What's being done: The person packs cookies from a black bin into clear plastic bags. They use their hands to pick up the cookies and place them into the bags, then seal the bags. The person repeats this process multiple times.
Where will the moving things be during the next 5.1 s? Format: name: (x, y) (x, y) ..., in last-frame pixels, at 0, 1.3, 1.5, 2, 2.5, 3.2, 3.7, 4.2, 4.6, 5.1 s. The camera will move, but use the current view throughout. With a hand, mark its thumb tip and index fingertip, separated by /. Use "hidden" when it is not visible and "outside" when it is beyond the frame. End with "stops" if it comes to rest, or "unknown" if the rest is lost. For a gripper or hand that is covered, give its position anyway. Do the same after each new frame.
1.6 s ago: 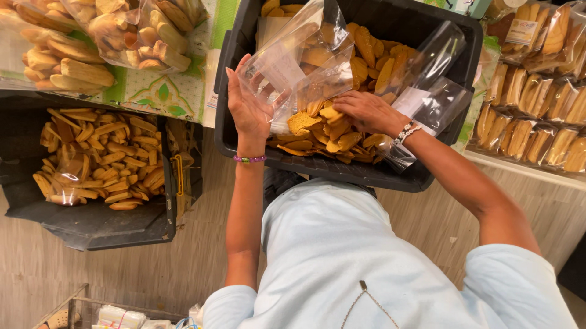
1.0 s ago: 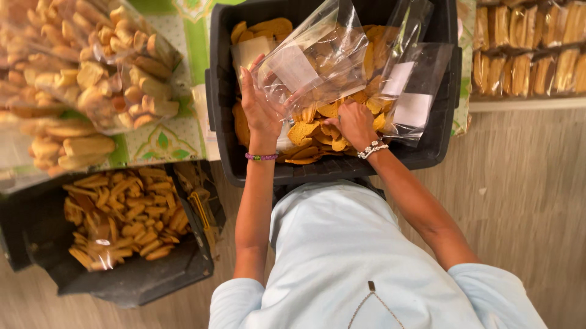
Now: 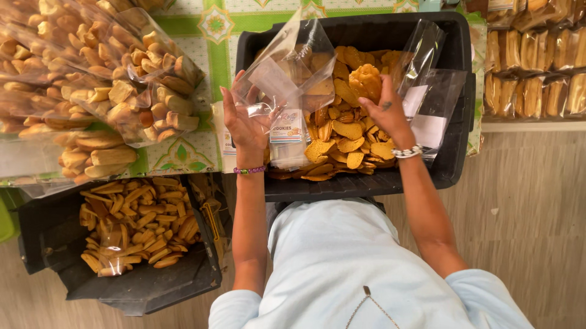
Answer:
clear plastic bag with label: (286, 71) (276, 72) (275, 70) (283, 70) (281, 73) (285, 75) (283, 73) (282, 76) (290, 83) (324, 109)
stack of golden cookies: (365, 82) (354, 88) (350, 104) (342, 112) (339, 112) (337, 124) (336, 117) (363, 87) (347, 90) (292, 113)
left hand: (221, 90)/(242, 71) (216, 102)/(236, 81) (215, 102)/(235, 81) (220, 99)/(241, 78) (221, 100)/(241, 79) (223, 101)/(243, 81) (221, 100)/(242, 79) (214, 93)/(239, 70) (221, 92)/(249, 69) (258, 93)/(284, 57)
right hand: (358, 99)/(370, 82) (348, 102)/(355, 81) (357, 123)/(355, 103) (340, 126)/(342, 110) (337, 125)/(345, 102) (355, 136)/(339, 112) (343, 125)/(340, 102) (360, 107)/(369, 73) (366, 109)/(352, 67) (335, 133)/(299, 119)

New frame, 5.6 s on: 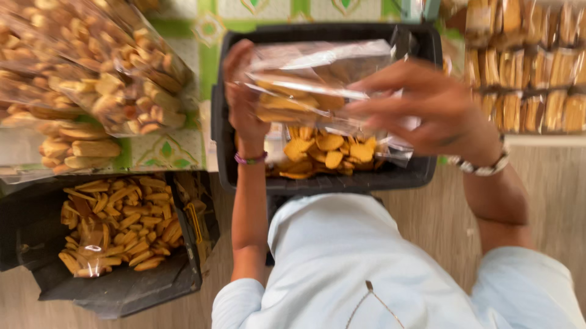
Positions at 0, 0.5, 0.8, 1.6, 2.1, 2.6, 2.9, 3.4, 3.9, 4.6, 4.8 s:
clear plastic bag with label: (316, 87) (273, 84) (267, 85) (300, 113) (312, 109) (252, 104) (257, 98) (268, 100) (295, 115) (302, 124) (305, 122)
stack of golden cookies: (282, 101) (250, 106) (246, 114) (268, 125) (275, 123) (227, 126) (231, 124) (237, 123) hidden hidden hidden
few golden cookies: hidden hidden (339, 145) (286, 111) (288, 113) (248, 110) (252, 108) hidden hidden hidden hidden
few golden cookies: hidden hidden hidden hidden hidden hidden (338, 136) (318, 93) (268, 123) (275, 130) (273, 123)
left hand: (230, 89)/(241, 46) (190, 108)/(194, 69) (192, 115)/(192, 78) (231, 121)/(233, 75) (232, 126)/(241, 79) (169, 143)/(174, 101) (177, 138)/(177, 99) (201, 136)/(191, 92) (225, 142)/(223, 93) (241, 146)/(240, 97) (235, 138)/(239, 95)
right hand: (379, 116)/(366, 109) (335, 143)/(325, 134) (340, 146)/(328, 146) (335, 134)/(282, 110) (343, 117)/(306, 112) (312, 149)/(293, 133) (332, 117)/(324, 120) (350, 77)/(345, 71) (309, 111)/(297, 102) (308, 131)/(309, 138) (305, 123)/(307, 129)

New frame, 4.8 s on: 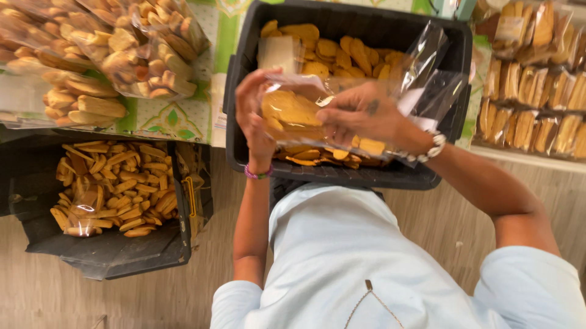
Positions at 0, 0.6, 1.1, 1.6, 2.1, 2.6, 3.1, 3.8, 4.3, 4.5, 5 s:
clear plastic bag with label: (325, 114) (261, 89) (264, 86) (258, 90) (277, 83) (282, 76) (284, 81) (288, 78) (287, 87) (284, 88) (288, 78)
few golden cookies: (291, 110) (226, 104) (230, 101) (226, 106) (242, 97) (247, 89) (248, 92) (252, 88) (252, 100) (251, 102) (251, 88)
thick stack of golden cookies: hidden hidden hidden hidden hidden hidden (327, 134) (343, 135) (317, 145) (320, 146) (393, 60)
left hand: (252, 119)/(262, 74) (177, 122)/(180, 82) (184, 117)/(185, 78) (181, 125)/(180, 89) (198, 109)/(202, 76) (203, 101)/(208, 66) (204, 101)/(209, 67) (209, 97)/(217, 65) (212, 115)/(216, 83) (210, 118)/(211, 85) (216, 102)/(215, 66)
right hand: (324, 115)/(324, 122) (344, 119)/(331, 113) (348, 132)/(332, 130) (340, 123)/(321, 124) (334, 154)/(334, 149) (347, 126)/(348, 107) (326, 140)/(326, 130) (352, 144)/(345, 132) (332, 138)/(303, 135) (333, 143)/(306, 140) (382, 87)/(387, 42)

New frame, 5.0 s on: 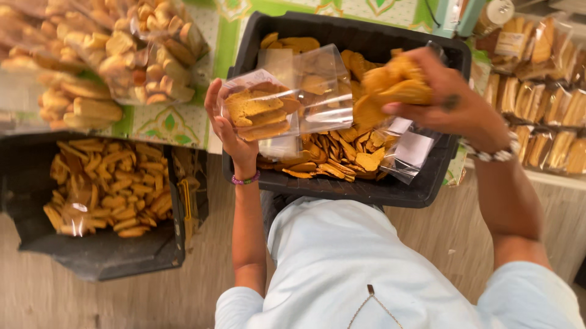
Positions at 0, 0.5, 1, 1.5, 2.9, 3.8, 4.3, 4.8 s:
clear plastic bag with label: (288, 96) (294, 99) (301, 103) (311, 109) (351, 138) (368, 130) (366, 125) (370, 129)
few golden cookies: (252, 105) (263, 107) (267, 110) (273, 113) hidden hidden hidden hidden
thick stack of golden cookies: (394, 84) (367, 103) (337, 107) (349, 110) (334, 144) (341, 130) (340, 125) (341, 132)
left hand: (216, 120)/(216, 82) (222, 121)/(230, 85) (226, 123)/(235, 85) (243, 126)/(243, 84) (250, 124)/(281, 66) (260, 120)/(298, 73) (256, 120)/(295, 70) (273, 107)/(305, 65)
right hand: (383, 110)/(389, 66) (365, 127)/(371, 82) (356, 129)/(367, 82) (371, 120)/(367, 90) (351, 164)/(340, 121) (369, 114)/(370, 93) (384, 127)/(375, 107) (382, 149)/(355, 121)

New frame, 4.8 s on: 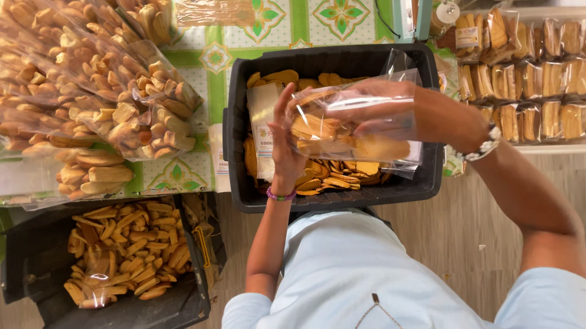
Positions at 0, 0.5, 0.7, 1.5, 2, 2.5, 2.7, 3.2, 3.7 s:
clear plastic bag with label: (353, 122) (342, 103) (339, 105) (351, 122) (339, 112) (301, 103) (300, 108) (306, 114) (316, 128)
thick stack of golden cookies: (328, 128) (315, 117) (315, 119) (329, 130) (315, 126) (281, 123) (279, 124) (279, 121) (292, 129)
golden oval cookie: hidden hidden hidden hidden hidden (361, 158) (359, 151) (359, 104) (305, 129)
left hand: (267, 123)/(287, 85) (266, 113)/(286, 88) (267, 117)/(285, 93) (280, 114)/(313, 99) (275, 119)/(302, 103) (232, 123)/(263, 99) (228, 126)/(259, 99) (238, 130)/(254, 95) (264, 131)/(279, 99)
right hand: (366, 135)/(336, 115) (388, 131)/(411, 112) (390, 102)/(385, 95) (360, 131)/(333, 123) (375, 111)/(364, 103) (362, 170)/(359, 167) (365, 154)/(355, 146) (369, 110)/(361, 94) (322, 143)/(324, 133)

